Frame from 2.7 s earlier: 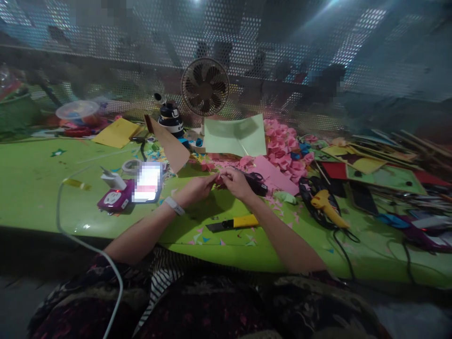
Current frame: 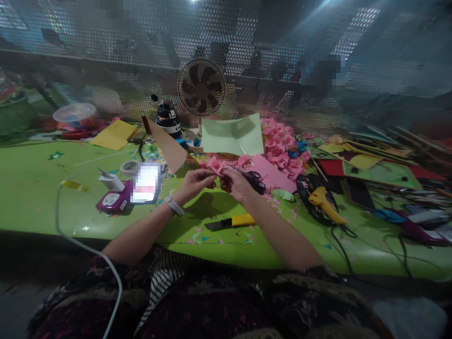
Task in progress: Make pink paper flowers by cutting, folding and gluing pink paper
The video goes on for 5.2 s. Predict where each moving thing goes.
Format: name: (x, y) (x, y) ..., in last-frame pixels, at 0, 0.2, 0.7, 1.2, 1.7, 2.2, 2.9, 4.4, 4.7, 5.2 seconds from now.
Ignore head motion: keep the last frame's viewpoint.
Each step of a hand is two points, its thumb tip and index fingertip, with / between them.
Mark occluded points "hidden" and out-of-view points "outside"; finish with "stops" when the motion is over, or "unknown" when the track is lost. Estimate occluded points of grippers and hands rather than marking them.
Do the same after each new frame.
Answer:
left hand: (217, 177)/(217, 177) (217, 178)/(217, 177) (217, 178)/(216, 177) (210, 172)/(207, 174) (204, 164)/(203, 172) (211, 170)/(203, 163) (210, 170)/(201, 163) (207, 167)/(207, 172) stops

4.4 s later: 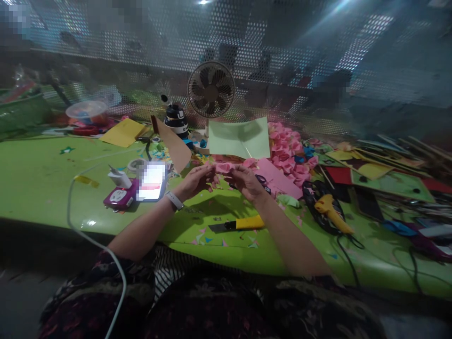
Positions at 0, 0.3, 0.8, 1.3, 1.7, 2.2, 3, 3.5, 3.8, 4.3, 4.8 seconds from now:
pink paper flower: (223, 169) (223, 169) (224, 168) (223, 171) (221, 172) (223, 171) (220, 171) (219, 173) (220, 174) (220, 177) (221, 171)
left hand: (215, 168)/(213, 174) (214, 169)/(211, 173) (214, 171)/(212, 174) (216, 173)/(215, 174) (217, 178)/(214, 173) (216, 172)/(217, 171) (220, 177)/(216, 177) (217, 176)/(214, 179) (218, 179)/(214, 178) (221, 183)/(216, 181) (220, 175)/(218, 174)
right hand: (231, 171)/(232, 172) (231, 171)/(232, 172) (231, 171)/(232, 171) (228, 174)/(229, 172) (226, 174)/(228, 175) (227, 171)/(231, 172) (222, 173)/(226, 175) (225, 175)/(223, 175) (225, 177)/(224, 179) (223, 175)/(218, 179) (223, 171)/(222, 174)

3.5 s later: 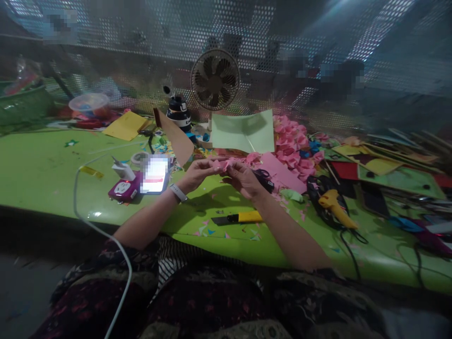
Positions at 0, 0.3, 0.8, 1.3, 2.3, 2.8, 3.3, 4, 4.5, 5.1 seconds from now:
left hand: (221, 169)/(217, 172) (222, 172)/(217, 171) (225, 175)/(219, 174) (223, 167)/(222, 167) (219, 162)/(218, 158) (220, 169)/(221, 158) (221, 168)/(220, 158) (220, 169)/(222, 162) stops

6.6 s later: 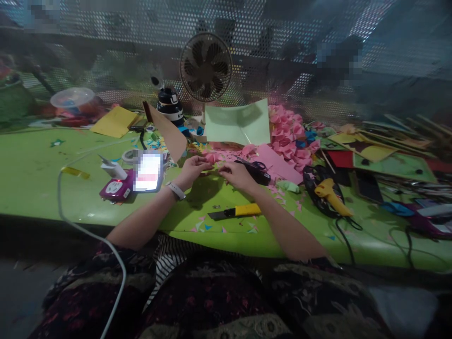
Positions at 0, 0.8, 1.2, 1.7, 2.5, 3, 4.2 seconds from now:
yellow hot glue gun: (330, 193) (330, 193) (330, 193) (330, 193) (331, 187) (365, 182) (239, 166)
right hand: (221, 173)/(217, 175) (218, 178)/(218, 179) (229, 157)/(235, 161) (318, 176)/(317, 175) (323, 194)/(334, 191) (343, 185)/(351, 182) (229, 177)/(229, 173)

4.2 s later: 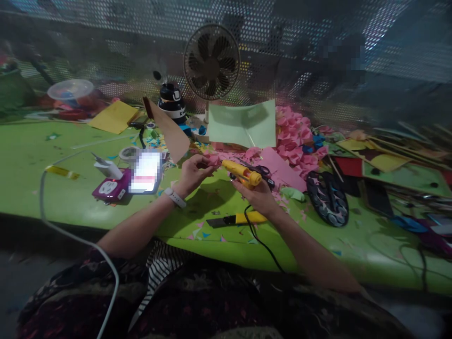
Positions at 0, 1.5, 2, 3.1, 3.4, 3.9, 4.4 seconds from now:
yellow hot glue gun: (242, 173) (245, 174) (244, 175) (313, 194) (328, 195) (317, 200) (322, 202)
right hand: (231, 183)/(231, 178) (233, 183)/(232, 176) (233, 184)/(231, 179) (296, 199)/(302, 197) (314, 203)/(328, 199) (306, 195)/(309, 185) (222, 190)/(218, 189)

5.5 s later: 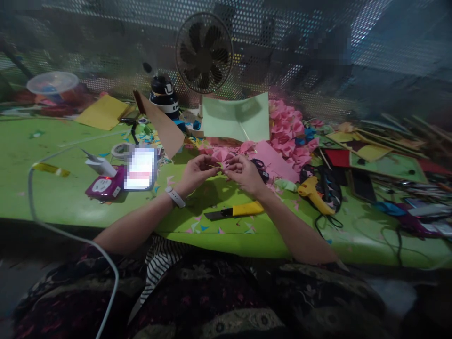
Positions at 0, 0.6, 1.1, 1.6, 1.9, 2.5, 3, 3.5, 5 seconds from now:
right hand: (221, 171)/(228, 165) (225, 167)/(227, 166) (220, 173)/(224, 173) (223, 167)/(227, 169) (226, 163)/(229, 166) (227, 163)/(230, 166) (226, 163)/(230, 167) (225, 164)/(229, 168) (228, 161)/(231, 166)

